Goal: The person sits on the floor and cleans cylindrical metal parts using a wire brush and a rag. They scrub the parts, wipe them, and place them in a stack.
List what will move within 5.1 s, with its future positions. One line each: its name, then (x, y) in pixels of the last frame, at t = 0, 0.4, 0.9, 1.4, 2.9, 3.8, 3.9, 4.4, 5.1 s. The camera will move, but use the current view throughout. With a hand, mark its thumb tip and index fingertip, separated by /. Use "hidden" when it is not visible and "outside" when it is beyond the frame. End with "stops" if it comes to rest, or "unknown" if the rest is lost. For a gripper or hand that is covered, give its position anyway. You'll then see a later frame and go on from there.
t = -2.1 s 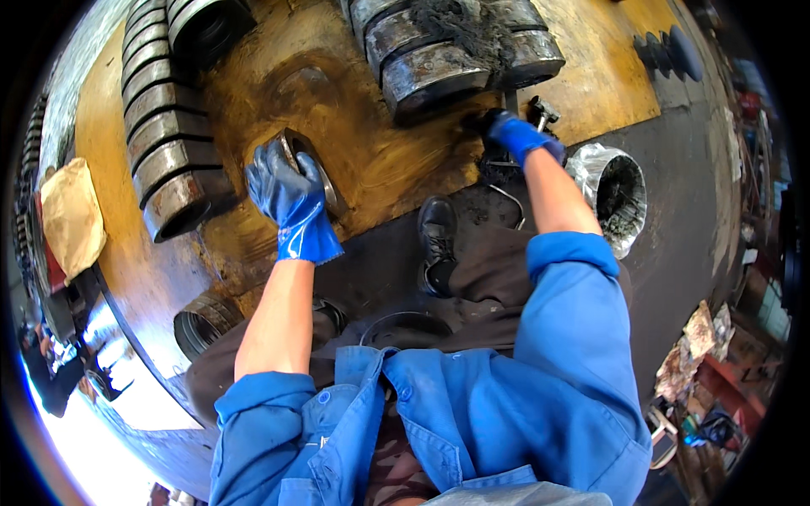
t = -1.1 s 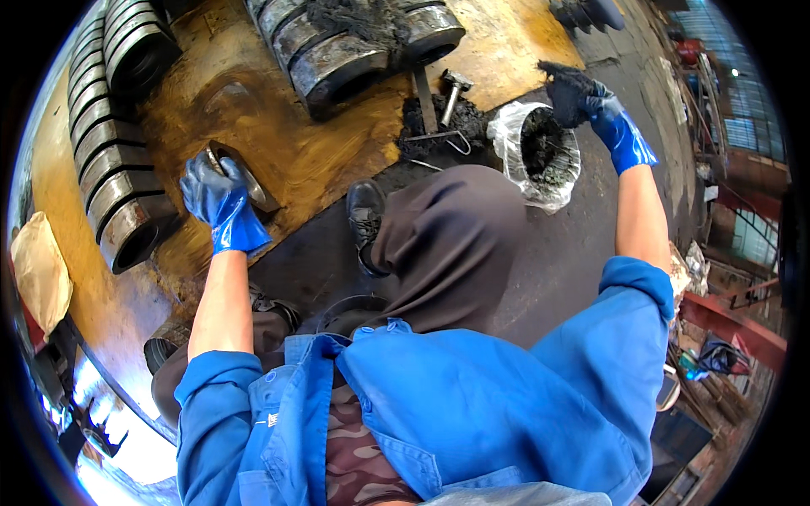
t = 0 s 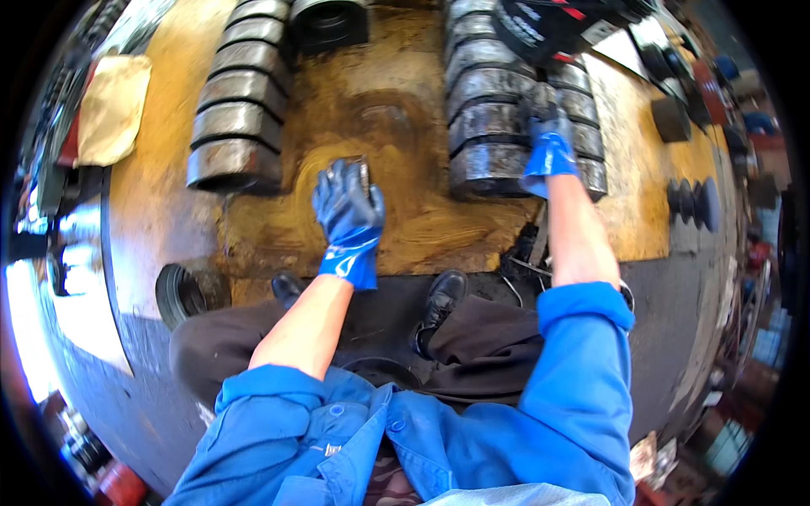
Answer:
rust-spotted steel ring: (358, 183) (360, 177) (355, 206) stops
gray fibrous rag: (542, 104) (544, 106) (287, 213) (347, 231) (376, 184) (364, 146) (366, 144) (378, 214) (334, 267)
left hand: (370, 187)/(355, 166) (372, 178)/(343, 156) (279, 205)/(333, 174) (344, 253)/(326, 210) (378, 185)/(364, 154) (347, 146)/(346, 149) (347, 143)/(347, 146) (354, 222)/(362, 196) (347, 285)/(356, 275)
right hand: (530, 118)/(548, 108) (556, 120)/(563, 109) (322, 198)/(319, 163) (506, 126)/(527, 112) (515, 145)/(534, 133) (516, 153)/(533, 141) (516, 151)/(533, 140) (512, 144)/(528, 134) (513, 141)/(528, 133)

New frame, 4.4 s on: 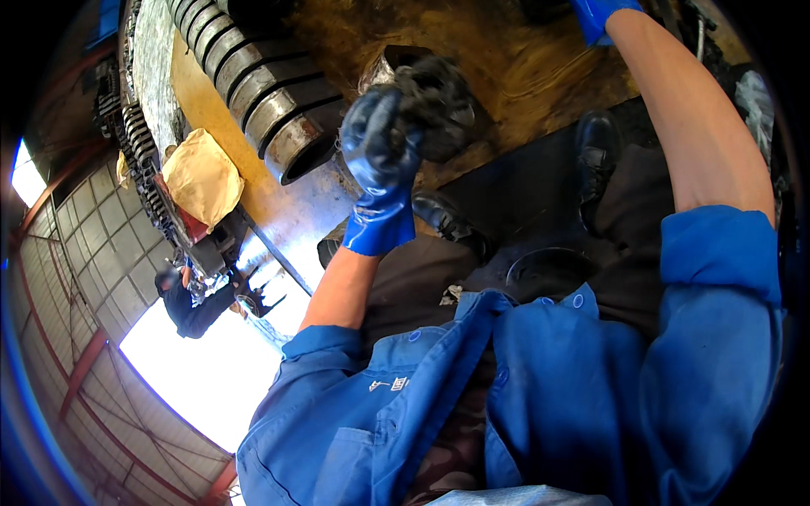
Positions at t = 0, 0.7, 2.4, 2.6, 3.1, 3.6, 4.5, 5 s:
gray fibrous rag: (434, 104) (467, 163) (415, 119) (390, 81) (415, 85) (456, 105) (452, 150) (359, 179)
left hand: (418, 127)/(400, 99) (489, 175)/(494, 161) (390, 134)/(380, 124) (364, 103)/(363, 95) (404, 69)/(411, 61) (469, 147)/(468, 145) (450, 178)/(448, 171) (371, 150)/(353, 124)

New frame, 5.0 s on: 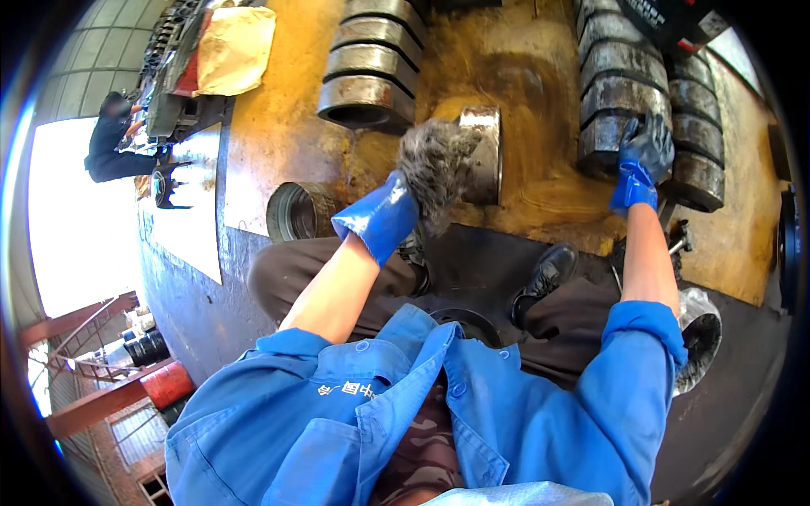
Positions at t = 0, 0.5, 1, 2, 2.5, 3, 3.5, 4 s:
rust-spotted steel ring: (478, 154) (474, 143) (470, 131) hidden hidden hidden (484, 152) (497, 142)
gray fibrous rag: (437, 164) (461, 119) (432, 121) (488, 121) (514, 110) (531, 122) (539, 157) (513, 160)
left hand: (466, 157)/(470, 132) (515, 144)/(508, 128) (439, 123)/(445, 110) (470, 116)/(508, 112) (456, 74)/(499, 68) (530, 120)/(552, 118) (469, 109)/(469, 94) (489, 118)/(489, 107)
right hand: (636, 120)/(651, 114) (479, 119)/(490, 97) (467, 138)/(475, 144) (497, 121)/(516, 110) (519, 143)/(524, 122) (517, 131)/(536, 116) (521, 164)/(544, 155) (491, 177)/(523, 165)

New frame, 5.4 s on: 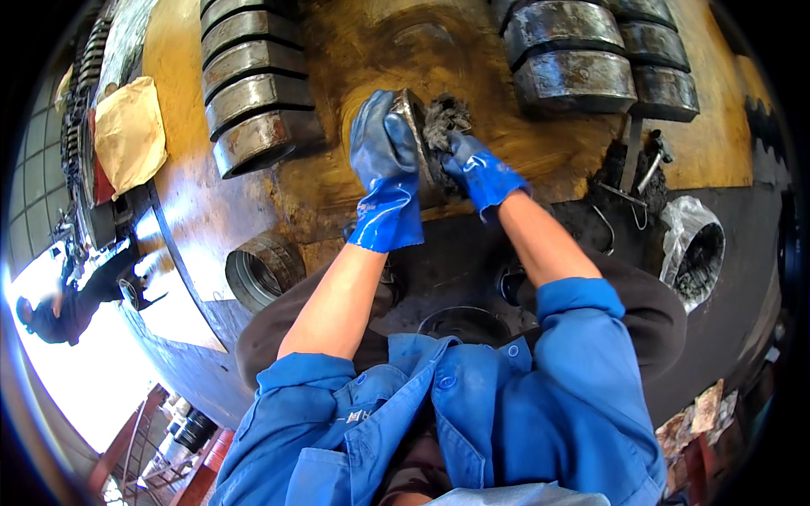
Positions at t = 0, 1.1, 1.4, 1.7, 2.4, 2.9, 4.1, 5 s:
gray fibrous rag: (444, 124) (439, 106) (429, 107) (437, 126) (415, 128) (446, 113) (439, 137) hidden
left hand: (399, 114)/(388, 99) (399, 110)/(385, 92) (399, 113)/(382, 94) (395, 109)/(382, 92) (398, 110)/(381, 91) (406, 108)/(388, 90) (230, 105)/(237, 81) (236, 229)/(250, 195)
right hand: (447, 145)/(446, 131) (410, 145)/(399, 126) (400, 148)/(387, 135) (412, 150)/(409, 146) (408, 128)/(397, 132) (411, 138)/(410, 133) (439, 191)/(434, 169) (385, 96)/(378, 84)

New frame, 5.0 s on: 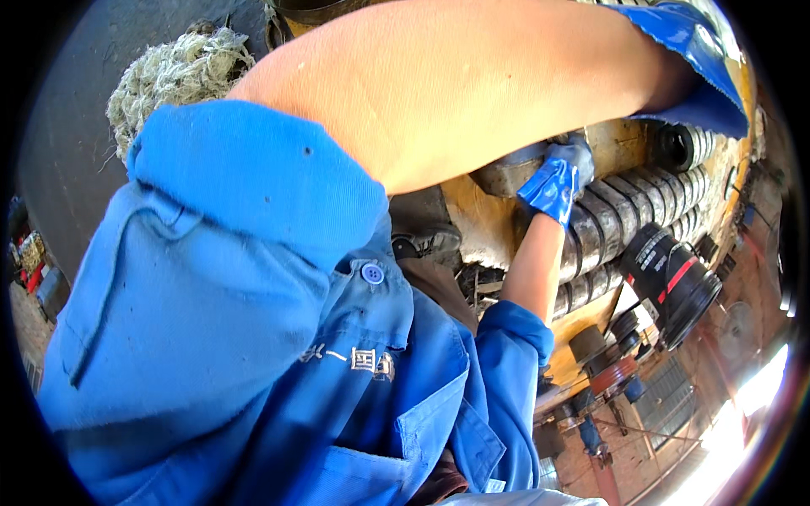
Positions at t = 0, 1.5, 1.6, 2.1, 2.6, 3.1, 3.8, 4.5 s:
rust-spotted steel ring: (511, 171) (511, 171) (511, 171) (511, 171) (522, 161) (561, 137) (541, 104) (568, 103)
gray fibrous rag: hidden (511, 174) (552, 187) (599, 269) stops
left hand: (570, 78)/(568, 76) (684, 40)/(682, 56) (688, 41)/(682, 55) (648, 124)/(626, 114) (551, 163)/(527, 156) (586, 142)/(567, 114) (494, 111)/(488, 111) (540, 93)/(542, 94)
right hand: (562, 146)/(567, 139) (525, 203)/(532, 196) (564, 231)/(573, 217) (544, 190)/(547, 191) (474, 160)/(490, 163) (510, 81)/(520, 93) (526, 138)/(534, 150) (556, 143)/(554, 130)

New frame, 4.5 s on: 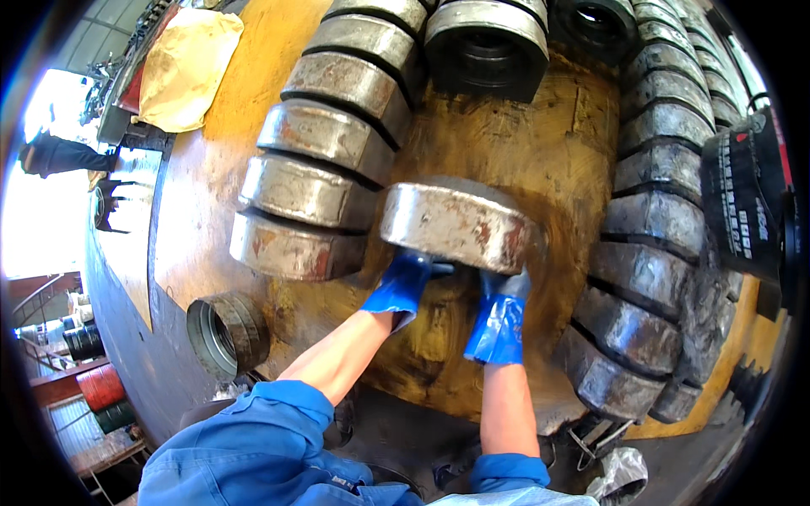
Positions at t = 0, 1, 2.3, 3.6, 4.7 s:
rust-spotted steel ring: (456, 225) (473, 82) (491, 93) stops
dark grimy steel ring: (592, 25) (592, 25) (596, 9) (526, 368) (515, 378)
left hand: (430, 253)/(442, 240) (473, 76)/(471, 82) (525, 45)/(507, 18) (523, 309)/(511, 307) (517, 348)/(516, 319)
right hand: (521, 251)/(506, 239) (502, 120)/(497, 115) (637, 25)/(611, 12) (544, 405)/(540, 372) (515, 361)/(490, 322)

